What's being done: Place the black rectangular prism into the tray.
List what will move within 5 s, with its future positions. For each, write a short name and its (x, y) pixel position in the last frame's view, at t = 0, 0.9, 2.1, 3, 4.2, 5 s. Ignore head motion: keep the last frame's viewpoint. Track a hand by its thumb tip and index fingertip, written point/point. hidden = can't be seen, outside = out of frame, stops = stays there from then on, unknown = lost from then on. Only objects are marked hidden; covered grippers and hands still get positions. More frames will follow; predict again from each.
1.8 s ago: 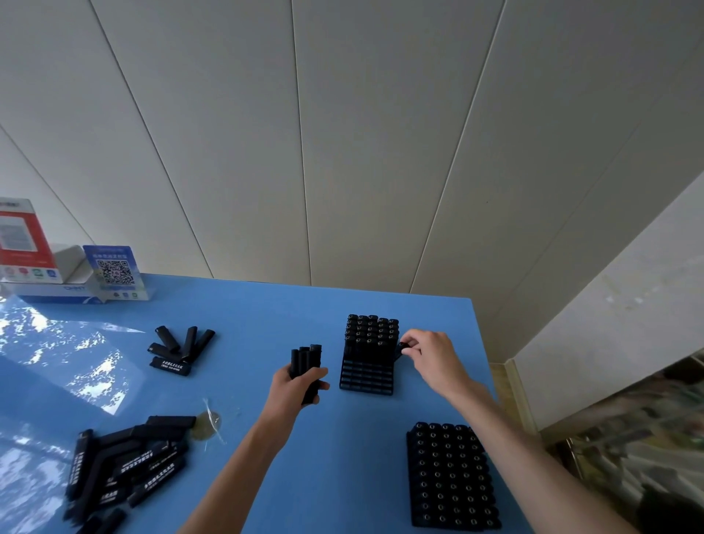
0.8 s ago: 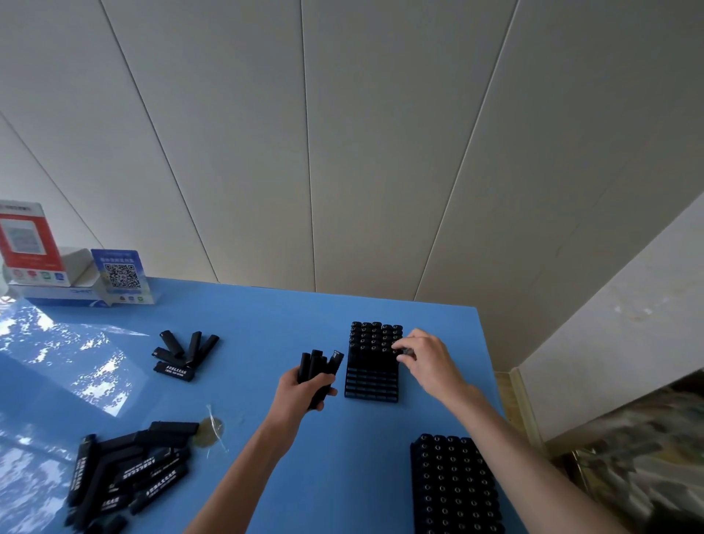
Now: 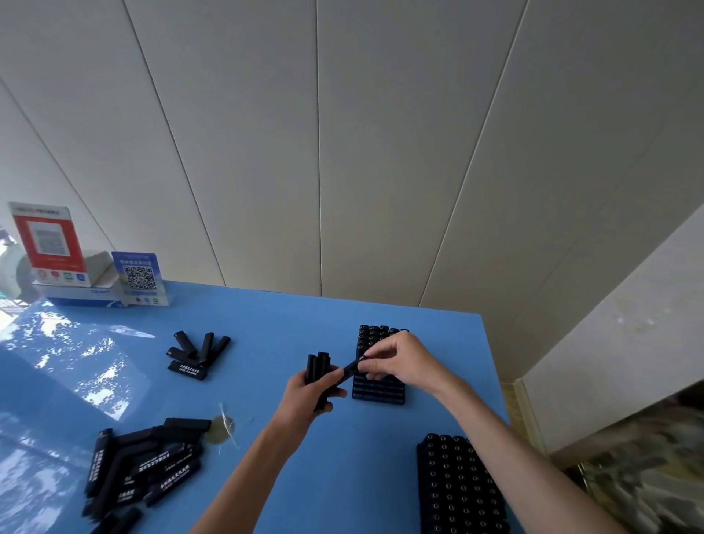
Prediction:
black rectangular lighter: (348, 371) (363, 363) hidden hidden hidden hidden
black rectangular lighter: hidden (321, 357) (366, 363) (379, 368) (375, 360) hidden
small bunch of black lighters: (319, 374) (309, 366) (337, 368) (316, 363) (317, 367) (343, 368)
left hand: (341, 372)/(339, 373) (326, 369)/(321, 367) (355, 371)/(357, 370) (336, 368)/(333, 373) (328, 371)/(330, 372) (357, 370)/(358, 372)
right hand: (360, 366)/(360, 363) (366, 359)/(373, 359) (371, 368)/(368, 357) (385, 376)/(387, 362) (373, 361)/(373, 352) (373, 367)/(363, 349)

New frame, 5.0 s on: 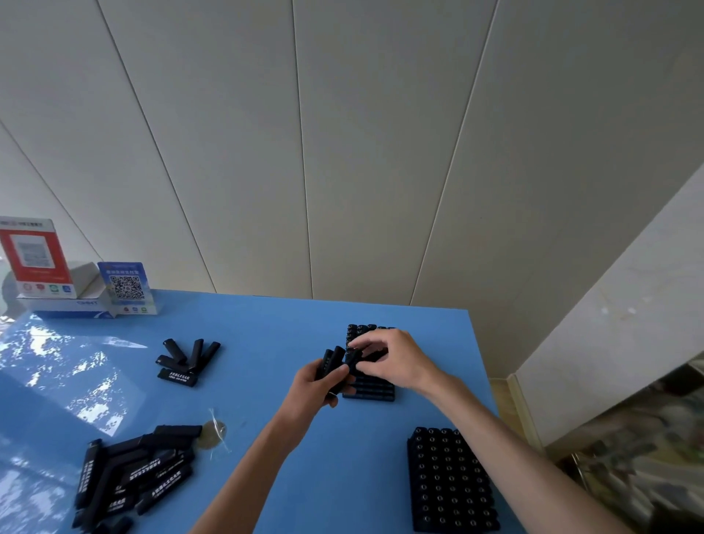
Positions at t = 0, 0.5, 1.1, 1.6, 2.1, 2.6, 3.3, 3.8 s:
black rectangular lighter: (350, 361) (359, 378) (371, 350) (379, 353) (378, 357) (375, 359) hidden hidden
black rectangular lighter: hidden hidden hidden hidden (321, 365) (328, 364) (366, 370) (385, 357)
black rectangular lighter: hidden hidden hidden hidden (310, 364) (312, 362) (331, 357) (319, 365)
small bunch of black lighters: (331, 367) (330, 368) (312, 367) (310, 366) hidden hidden hidden hidden
left hand: (344, 368)/(346, 370) (345, 376)/(345, 379) (326, 367)/(322, 375) (313, 366)/(321, 369) (318, 364)/(325, 371) (323, 363)/(328, 373) (354, 362)/(343, 374) (327, 363)/(333, 376)
right hand: (360, 364)/(350, 347) (355, 387)/(352, 370) (370, 361)/(372, 353) (376, 355)/(380, 354) (376, 361)/(375, 353) (371, 361)/(384, 363) (355, 381)/(351, 366) (382, 366)/(383, 356)

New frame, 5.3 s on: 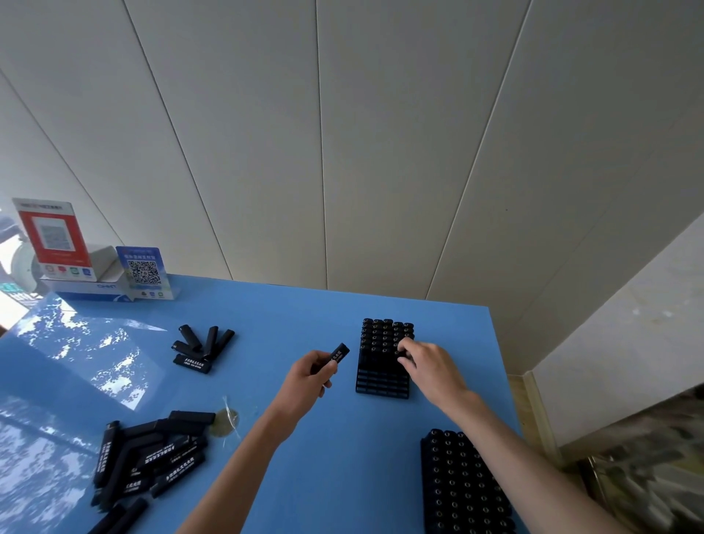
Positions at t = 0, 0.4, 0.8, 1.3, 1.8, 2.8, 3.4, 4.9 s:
black rectangular lighter: (333, 358) (355, 364) (376, 360) (393, 362) (417, 355) (416, 354) hidden hidden
left hand: (332, 364)/(336, 366) (361, 371)/(356, 365) (379, 373)/(376, 365) (373, 367)/(375, 358) (348, 358)/(350, 350) (345, 365)/(347, 343) (310, 402)/(311, 382) outside/(20, 503)
right hand: (399, 357)/(401, 350) (394, 350)/(383, 348) (395, 370)/(383, 360) (401, 365)/(402, 360) (414, 360)/(412, 354) (414, 354)/(415, 355) (356, 384)/(351, 374) (100, 511)/(111, 497)

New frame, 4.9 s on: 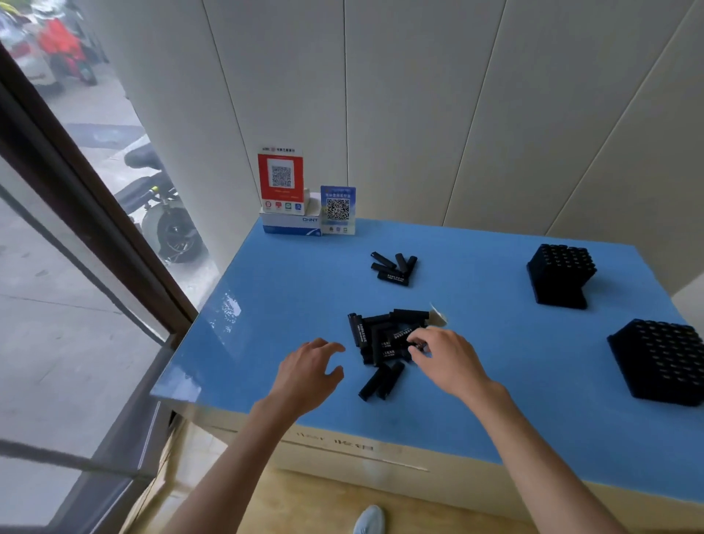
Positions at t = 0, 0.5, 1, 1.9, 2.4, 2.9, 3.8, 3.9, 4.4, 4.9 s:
large bunch of black lighters: (376, 355) (376, 355) (376, 352) (385, 368) (373, 359) (369, 353) (325, 307) (322, 303) (345, 323) (334, 322)
left hand: (341, 362)/(342, 343) (353, 336)/(370, 316) (370, 351)/(378, 342) (397, 380)/(376, 344) (383, 361)/(360, 344) (372, 358)/(359, 343) (335, 297)/(334, 299) (332, 293)/(330, 293) (348, 339)/(336, 318) (343, 325)/(328, 323)
right hand: (411, 346)/(408, 341) (421, 329)/(420, 328) (429, 332)/(432, 332) (439, 340)/(441, 339) (442, 348)/(441, 348) (437, 344)/(436, 343) (428, 337)/(426, 338) (429, 336)/(426, 337) (426, 334)/(423, 336) (433, 345)/(409, 326)

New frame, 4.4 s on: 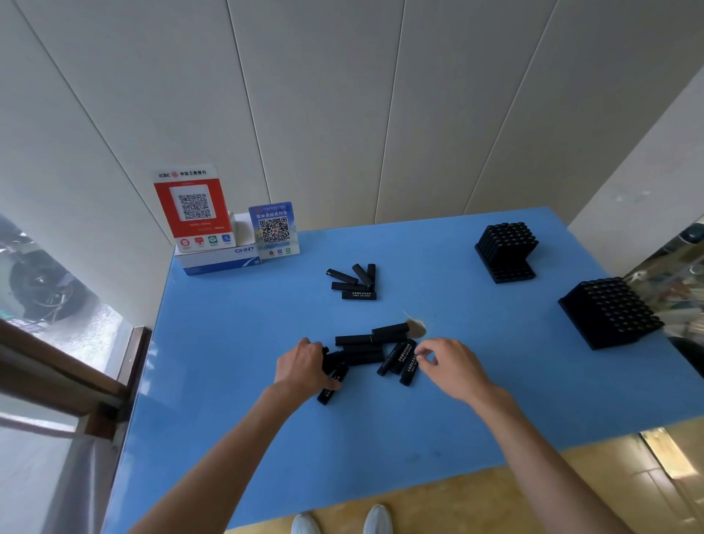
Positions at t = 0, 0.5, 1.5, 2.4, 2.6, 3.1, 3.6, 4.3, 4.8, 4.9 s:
large bunch of black lighters: (324, 363) (314, 368) (302, 367) (528, 398) (599, 403) (584, 341) (560, 297) (520, 288) (495, 285) (490, 288)
bunch of a few black lighters: (400, 361) (402, 363) (399, 330) (624, 394) (693, 389) (647, 322) (582, 281) hidden hidden hidden
black rectangular lighter: hidden hidden hidden hidden hidden hidden hidden (544, 262) (530, 245) (527, 248)
black rectangular lighter: hidden hidden hidden hidden hidden hidden hidden (528, 277) (506, 280) (500, 282)
left hand: (337, 385)/(316, 364) (329, 373)/(310, 375) (329, 365)/(318, 360) (574, 408)/(542, 394) (659, 414)/(609, 392) (631, 331)/(591, 325) (590, 276)/(568, 287) (529, 265)/(524, 276) (518, 264)/(493, 278) (512, 266)/(487, 282)
right hand: (421, 355)/(417, 357) (427, 363)/(397, 349) (393, 343)/(394, 344) (617, 406)/(616, 402) (687, 399)/(683, 397) (649, 339)/(644, 325) (588, 290)/(584, 279) (549, 262)/(533, 263) (531, 252)/(534, 250) (528, 254)/(529, 251)

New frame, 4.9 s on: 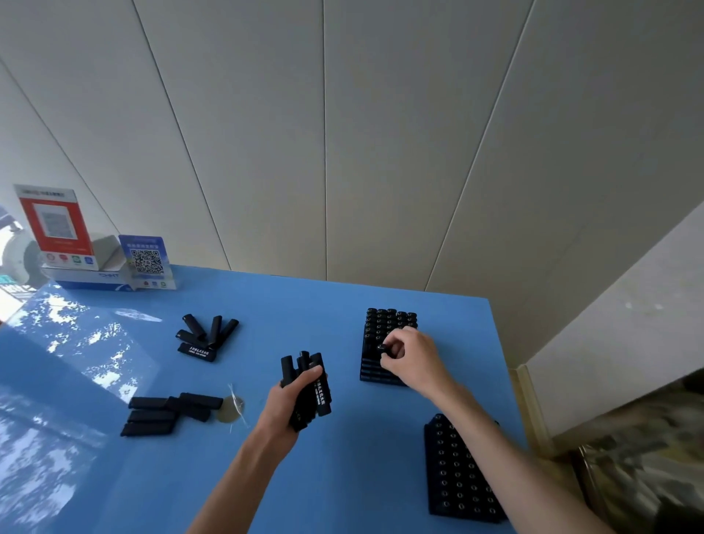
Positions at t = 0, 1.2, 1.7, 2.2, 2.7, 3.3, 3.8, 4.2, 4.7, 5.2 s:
large bunch of black lighters: (305, 390) (310, 385) (330, 385) (339, 390) (318, 387) (317, 384) (320, 383) (321, 381) (336, 383) (330, 387)
black rectangular lighter: (320, 386) (329, 384) (351, 385) (363, 406) (381, 372) (390, 348) (386, 347) hidden hidden hidden
black rectangular lighter: hidden hidden hidden hidden (332, 377) (334, 376) (337, 376) (341, 373) (365, 378) (389, 355)
left hand: (325, 372)/(321, 379) (333, 370)/(327, 375) (359, 372)/(350, 379) (375, 388)/(360, 383) (347, 379)/(333, 378) (339, 376)/(330, 378) (342, 374)/(332, 375) (344, 371)/(335, 374) (363, 371)/(354, 376) (356, 377)/(347, 380)
right hand: (385, 358)/(386, 354) (373, 347)/(370, 342) (366, 353)/(362, 354) (360, 375)/(368, 378) (392, 363)/(386, 359) (387, 353)/(385, 345) (384, 349)/(381, 343) (390, 351)/(382, 347) (370, 382)/(359, 365) (387, 365)/(390, 360)

